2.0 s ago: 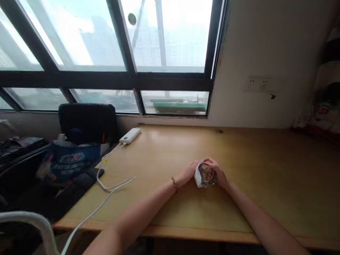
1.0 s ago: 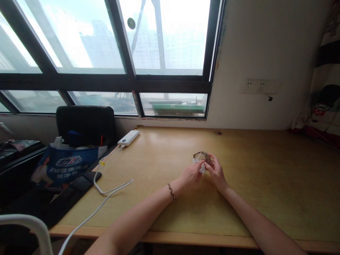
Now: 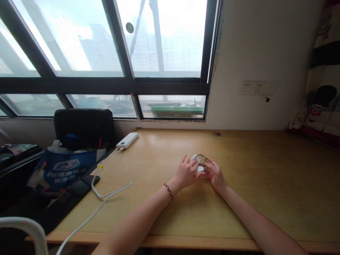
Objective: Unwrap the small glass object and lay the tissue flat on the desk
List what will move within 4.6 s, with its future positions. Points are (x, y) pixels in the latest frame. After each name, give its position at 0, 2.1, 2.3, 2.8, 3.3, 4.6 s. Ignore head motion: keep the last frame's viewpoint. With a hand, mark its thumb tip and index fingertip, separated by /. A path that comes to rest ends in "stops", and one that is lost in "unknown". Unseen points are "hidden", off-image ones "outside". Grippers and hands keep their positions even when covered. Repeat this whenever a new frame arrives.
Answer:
white tissue: (198, 164) (192, 164) (194, 166) (196, 158) (196, 164) (197, 159)
left hand: (204, 174)/(199, 168) (192, 157)/(198, 158) (199, 165)/(200, 162) (200, 170)/(201, 155) (195, 159)/(199, 161) (194, 160)/(198, 159)
right hand: (207, 164)/(206, 159) (202, 167)/(200, 156) (203, 168)/(200, 158) (203, 167)/(207, 156) (196, 181)/(200, 160) (197, 180)/(199, 160)

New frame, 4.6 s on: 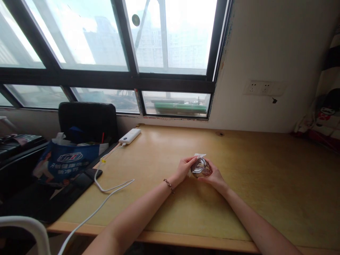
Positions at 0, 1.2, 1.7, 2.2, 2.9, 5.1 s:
small faceted glass ashtray: (200, 168) (202, 169) (207, 161) (204, 166) (209, 161) (194, 162)
white tissue: (199, 159) (198, 156) (194, 166) (199, 156) (198, 156) (191, 167)
left hand: (197, 159)/(201, 158) (199, 161)/(203, 159) (197, 160)/(200, 165) (199, 162)/(204, 160) (199, 164)/(203, 161) (190, 155)/(196, 157)
right hand: (199, 179)/(202, 159) (199, 180)/(201, 161) (204, 167)/(210, 155) (200, 175)/(203, 158) (206, 166)/(209, 156) (223, 168)/(223, 156)

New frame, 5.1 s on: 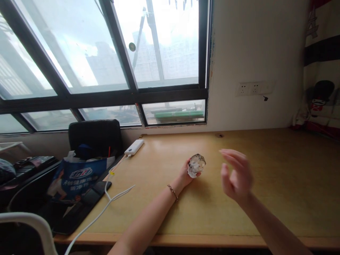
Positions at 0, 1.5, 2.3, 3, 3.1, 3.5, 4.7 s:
small faceted glass ashtray: (196, 165) (204, 165) (203, 167) (207, 163) (207, 164) (203, 162) (215, 156)
white tissue: (193, 170) (203, 164) (198, 169) (197, 165) (197, 166) (196, 175) (198, 176)
left hand: (191, 158)/(198, 160) (205, 176)/(211, 168) (198, 163)/(201, 160) (202, 168)/(201, 161) (202, 168)/(202, 161) (199, 163)/(201, 166) (204, 168)/(205, 170)
right hand: (219, 166)/(217, 155) (203, 173)/(207, 158) (202, 177)/(206, 159) (214, 159)/(207, 160) (215, 159)/(206, 161) (215, 159)/(206, 174) (215, 164)/(221, 162)

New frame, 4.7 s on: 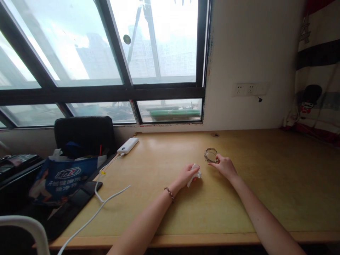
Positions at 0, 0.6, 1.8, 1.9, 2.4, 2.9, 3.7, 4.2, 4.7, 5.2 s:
small faceted glass ashtray: (211, 156) (242, 147) stops
white tissue: (194, 175) (195, 175) (193, 169) (195, 170) (199, 171) (201, 167) (199, 168) (203, 168) (201, 174) (205, 172)
left hand: (200, 167)/(201, 169) (200, 169)/(200, 172) (189, 159)/(198, 161) (190, 160)/(199, 164) (197, 168)/(198, 168) (193, 162)/(195, 164) (190, 168)/(191, 166) (195, 169)/(200, 173) (201, 172)/(197, 158) (203, 177)/(206, 176)
right hand: (210, 163)/(216, 161) (241, 153)/(247, 152) (199, 164)/(200, 158) (196, 168)/(195, 164) (205, 164)/(203, 167) (210, 161)/(207, 162) (209, 166)/(207, 166) (210, 162)/(210, 161) (206, 165)/(205, 158) (210, 161)/(211, 155)

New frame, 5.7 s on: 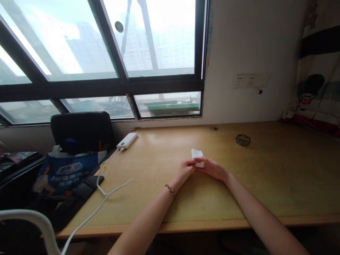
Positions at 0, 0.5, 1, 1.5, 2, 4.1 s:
white tissue: (198, 158) (201, 160) (201, 159) (201, 157) (203, 157) (251, 164)
left hand: (197, 165)/(201, 162) (195, 167)/(201, 166) (194, 164)/(199, 165) (195, 161)/(197, 163) (192, 160)/(193, 160) (190, 155)/(198, 157)
right hand: (206, 160)/(197, 159) (206, 157)/(196, 156) (212, 151)/(203, 148) (209, 154)/(208, 147) (212, 155)/(210, 154) unknown

